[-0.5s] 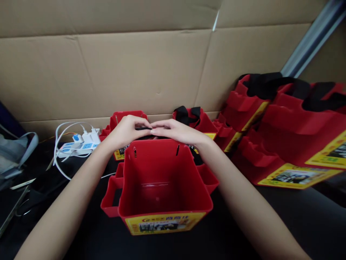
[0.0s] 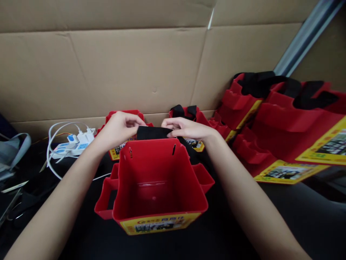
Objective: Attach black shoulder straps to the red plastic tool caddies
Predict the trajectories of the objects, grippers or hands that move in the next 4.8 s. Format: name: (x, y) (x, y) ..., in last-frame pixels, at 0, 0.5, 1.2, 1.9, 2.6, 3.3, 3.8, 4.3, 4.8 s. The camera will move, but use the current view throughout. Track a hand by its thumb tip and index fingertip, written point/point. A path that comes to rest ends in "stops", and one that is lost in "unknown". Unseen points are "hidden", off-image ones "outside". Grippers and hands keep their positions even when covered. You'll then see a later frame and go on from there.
red plastic tool caddy with yellow label: (156, 186) (149, 184) (145, 182) (145, 182) (145, 183) (147, 184) stops
black shoulder strap with metal ring: (154, 133) (187, 147) (183, 152) (183, 153) (186, 155) (186, 156) (186, 157) (170, 170) (149, 187)
left hand: (149, 126)/(146, 130) (148, 151)/(148, 152) (147, 149)/(147, 151) (147, 150)/(148, 151) (148, 151)/(147, 153) (154, 150)/(172, 150) (171, 153)/(172, 155) unknown
right hand: (170, 135)/(164, 133) (174, 139)/(176, 134) (169, 146)/(172, 148) (166, 149)/(163, 150) (169, 148)/(162, 153) (169, 150)/(158, 151) (180, 149)/(163, 141) (171, 150)/(158, 146) (170, 151)/(161, 151)

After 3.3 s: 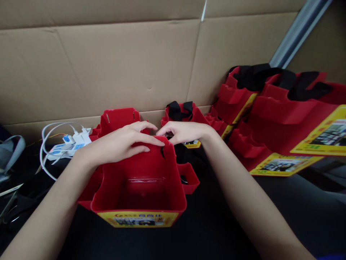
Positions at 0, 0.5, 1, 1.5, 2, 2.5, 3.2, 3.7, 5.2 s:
red plastic tool caddy with yellow label: (140, 183) (140, 183) (140, 183) (141, 183) (141, 184) (141, 183) (141, 183) (133, 191) (137, 191)
black shoulder strap with metal ring: (181, 153) (180, 153) (164, 167) (141, 186) (139, 191) (122, 197) (135, 185) (118, 179) (136, 141)
left hand: (148, 148)/(167, 147) (165, 150)/(166, 152) unknown
right hand: (164, 147)/(153, 149) (174, 146)/(157, 138) (166, 147)/(153, 144) (165, 148)/(155, 148) (163, 148)/(160, 148) (164, 150)/(162, 149) (160, 151)/(163, 148) (159, 153)/(159, 153) (149, 131)/(159, 141)

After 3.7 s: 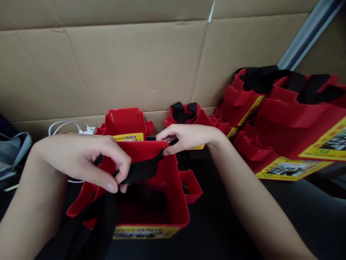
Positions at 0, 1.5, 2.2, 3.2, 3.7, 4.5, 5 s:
red plastic tool caddy with yellow label: (138, 190) (145, 190) (145, 190) (145, 190) (144, 190) (147, 198) (151, 198)
black shoulder strap with metal ring: (124, 178) (142, 141) (125, 159) (135, 206) (107, 186) (124, 170) (130, 172)
left hand: (116, 187)/(112, 188) (130, 166)/(139, 112) (61, 146)/(60, 147) (157, 153)/(154, 183) (136, 140)/(129, 161) (127, 148)/(121, 151) (138, 144)/(133, 149)
right hand: (164, 153)/(163, 153) (155, 131)/(164, 141) (200, 175)/(200, 195) (143, 163)/(137, 171) (130, 187)/(133, 194) (153, 159)/(148, 150) (145, 146)/(136, 146)

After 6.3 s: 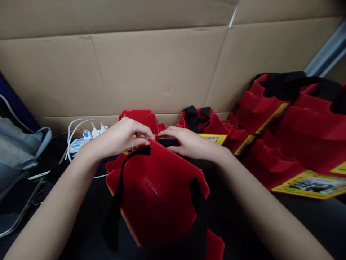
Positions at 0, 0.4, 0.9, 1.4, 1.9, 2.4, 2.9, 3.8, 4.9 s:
red plastic tool caddy with yellow label: (158, 199) (158, 200) (158, 199) (158, 200) (158, 201) (157, 202) (141, 203) (170, 208) (170, 208)
black shoulder strap with metal ring: (118, 195) (162, 189) (170, 170) (172, 171) (172, 170) (172, 170) (182, 144) (167, 133) (159, 136)
left hand: (148, 142)/(153, 142) (149, 142)/(153, 142) (149, 142)/(153, 142) (149, 144)/(153, 141) (157, 160)/(155, 153) (162, 162)/(157, 154) (142, 160)/(141, 159) (157, 134)/(155, 139) (161, 138)/(154, 145)
right hand: (168, 146)/(158, 137) (179, 151)/(171, 144) (171, 149)/(162, 144) (168, 142)/(166, 144) (168, 141)/(165, 143) (169, 140)/(163, 141) (215, 132)/(212, 133) (176, 137)/(175, 136) (184, 136)/(184, 140)

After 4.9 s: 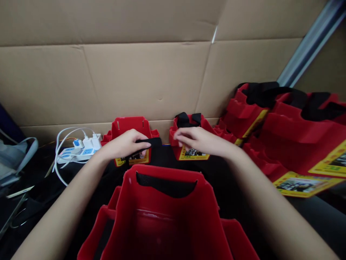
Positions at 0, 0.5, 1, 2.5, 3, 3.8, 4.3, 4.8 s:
black shoulder strap with metal ring: (152, 143) (143, 136) (142, 135) (154, 121) (135, 127) (122, 126) (141, 133) (155, 132)
left hand: (154, 145)/(148, 153) (146, 138)/(139, 147) (146, 138)/(140, 146) (148, 118)/(145, 114) (106, 108)/(99, 106) (115, 105)/(104, 107) (141, 116)/(132, 119) (153, 124)/(149, 125)
right hand: (176, 142)/(177, 147) (199, 209)/(186, 193) unknown

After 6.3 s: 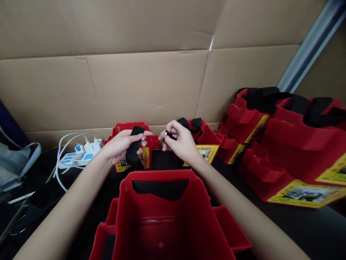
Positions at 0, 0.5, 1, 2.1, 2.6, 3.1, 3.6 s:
black shoulder strap with metal ring: (151, 155) (153, 150) (153, 153) (152, 148) stops
left hand: (145, 134)/(149, 137) (155, 145)/(154, 143) (147, 141)/(151, 139) (149, 136)/(151, 129) (151, 137)/(151, 130) (152, 135)/(149, 132) (154, 146)/(154, 133)
right hand: (163, 134)/(166, 132) (153, 141)/(149, 145) (150, 141)/(144, 142) (155, 142)/(153, 134) (153, 145)/(157, 141) (153, 138)/(156, 143) (152, 140)/(158, 144)

